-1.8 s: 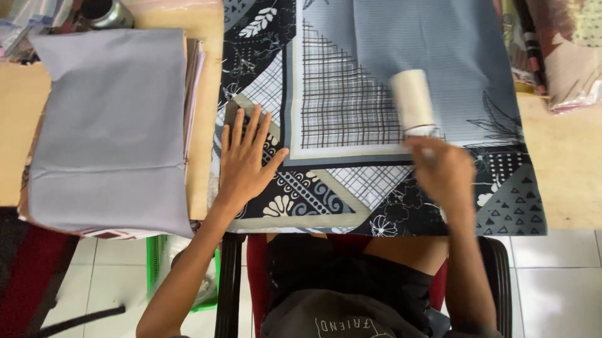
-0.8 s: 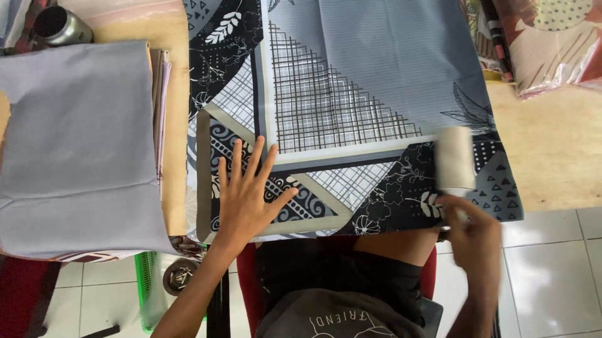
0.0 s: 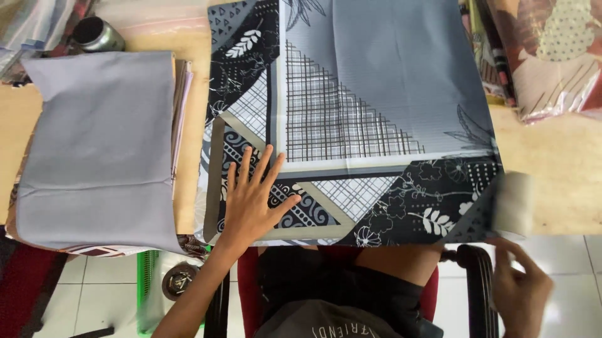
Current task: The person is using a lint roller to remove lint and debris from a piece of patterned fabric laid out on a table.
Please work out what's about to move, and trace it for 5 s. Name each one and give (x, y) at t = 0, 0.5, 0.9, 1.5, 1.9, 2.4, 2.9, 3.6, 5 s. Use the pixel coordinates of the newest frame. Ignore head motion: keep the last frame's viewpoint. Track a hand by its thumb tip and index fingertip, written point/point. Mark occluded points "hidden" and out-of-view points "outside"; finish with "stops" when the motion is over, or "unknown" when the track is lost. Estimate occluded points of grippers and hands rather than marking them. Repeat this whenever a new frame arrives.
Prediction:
white lint roller: (512, 214) (306, 146) (243, 153) (285, 183) (290, 225) (429, 214) (485, 223) (484, 224) (470, 115)
left hand: (299, 198)/(283, 152) (249, 80)/(256, 79) (230, 67)/(248, 65) (235, 76)/(241, 74) (256, 181)/(263, 152) (269, 186)/(259, 154) (270, 187)/(259, 154) (271, 188)/(261, 154) (328, 138)/(328, 106)
right hand: (497, 249)/(490, 244) (337, 165)/(337, 141) (272, 156)/(267, 148) (300, 221)/(301, 214) (296, 254)/(287, 263) (415, 245)/(399, 253) (477, 250)/(457, 250) (473, 257)/(451, 256) (457, 148)/(472, 141)

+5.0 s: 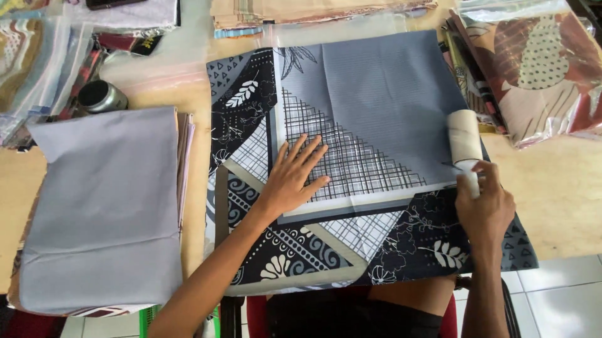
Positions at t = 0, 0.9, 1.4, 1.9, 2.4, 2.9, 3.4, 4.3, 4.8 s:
white lint roller: (465, 147) (431, 155) (444, 158) (377, 176) (441, 158) (444, 160) (371, 180) (424, 177) (378, 224)
left hand: (331, 180)/(328, 149) (315, 174)/(312, 141) (315, 174)/(312, 141) (315, 173)/(313, 145) (314, 174)/(312, 142) (313, 174)/(311, 142) (315, 173)/(314, 145) (327, 187)/(315, 145) (324, 191)/(316, 142)
right hand: (456, 179)/(470, 172) (431, 196)/(442, 189) (442, 188)/(453, 182) (391, 211)/(395, 201) (439, 195)/(450, 190) (443, 189)/(454, 185) (388, 216)/(392, 207) (426, 217)/(434, 206) (402, 261)/(404, 247)

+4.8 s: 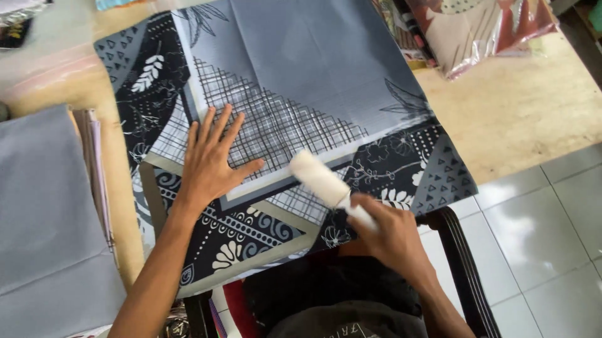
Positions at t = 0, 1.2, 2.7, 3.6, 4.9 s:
white lint roller: (327, 185) (397, 207) (319, 152) (429, 93) (211, 160)
left hand: (263, 165)/(243, 113) (306, 245)/(285, 181) (269, 159)/(252, 117) (264, 161)/(248, 114) (166, 105)/(179, 102)
right hand: (356, 217)/(355, 202) (407, 254)/(407, 243) (346, 185)/(344, 169) (426, 125)/(437, 120) (253, 168)/(252, 155)

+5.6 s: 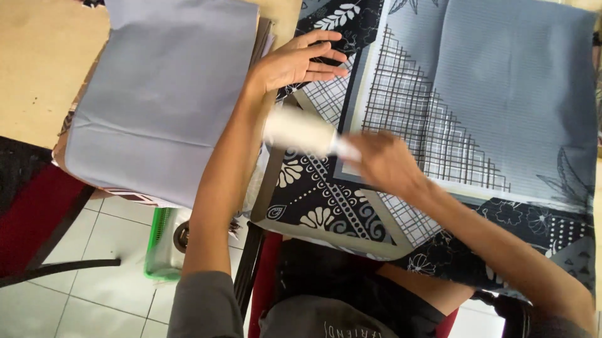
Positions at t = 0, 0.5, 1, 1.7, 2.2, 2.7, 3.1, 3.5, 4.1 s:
white lint roller: (309, 134) (277, 243) (318, 251) (448, 271) (432, 263) (561, 315) outside (453, 173) outside
left hand: (330, 47)/(342, 39) (329, 50)/(342, 41) (342, 131)/(350, 118) (346, 252)/(349, 182) (336, 238)/(348, 185) (336, 236)/(346, 183) (340, 248)/(347, 180) (420, 137)/(437, 99) (426, 126)/(436, 86)
right hand: (341, 156)/(340, 143) (314, 243)/(313, 233) (351, 283)/(348, 262) (437, 305)/(420, 288) (426, 301)/(411, 297) outside/(505, 325) outside/(551, 331) (450, 222)/(461, 210) (588, 194)/outside

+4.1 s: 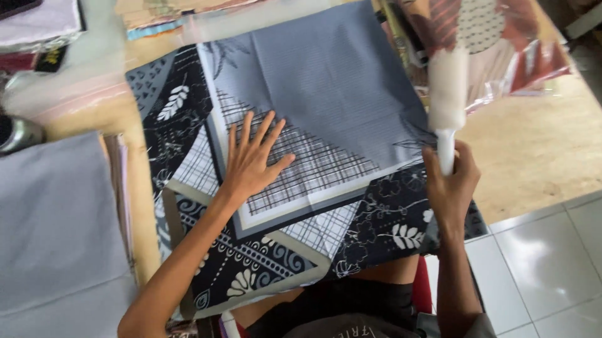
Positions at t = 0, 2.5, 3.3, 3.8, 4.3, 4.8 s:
white lint roller: (447, 103) (338, 66) (379, 176) (417, 230) (350, 262) (475, 230)
left hand: (292, 155)/(282, 120) (317, 197)/(313, 157) (336, 253)/(336, 200) (334, 271)/(313, 189) (334, 273)/(315, 190) (337, 275)/(324, 199)
right hand: (427, 148)/(443, 144) (326, 65)/(327, 48) (385, 245)/(371, 238) (437, 291)/(412, 279) (372, 316)/(360, 316) (479, 291)/(453, 284)

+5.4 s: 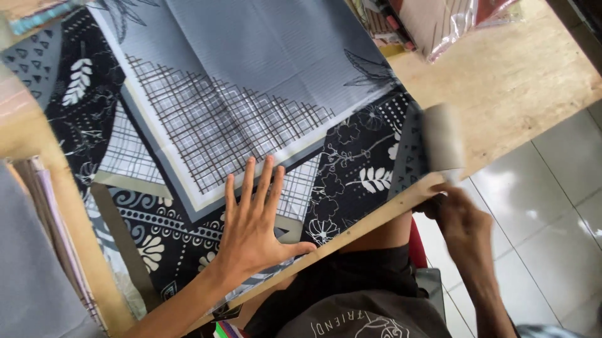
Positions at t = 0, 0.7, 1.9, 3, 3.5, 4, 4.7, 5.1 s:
white lint roller: (444, 147) (314, 119) (304, 136) (378, 105) (400, 99) (376, 126) (407, 128) (334, 201)
left hand: (319, 252)/(281, 166) (268, 189)/(221, 122) (270, 189)/(225, 127) (270, 196)/(245, 135) stops
right hand: (443, 198)/(432, 189) (341, 162)/(323, 158) (324, 187)/(312, 189) (386, 155)/(372, 152) (401, 144)/(391, 138) (389, 176)/(377, 167) (411, 177)/(399, 166) (355, 249)/(341, 246)

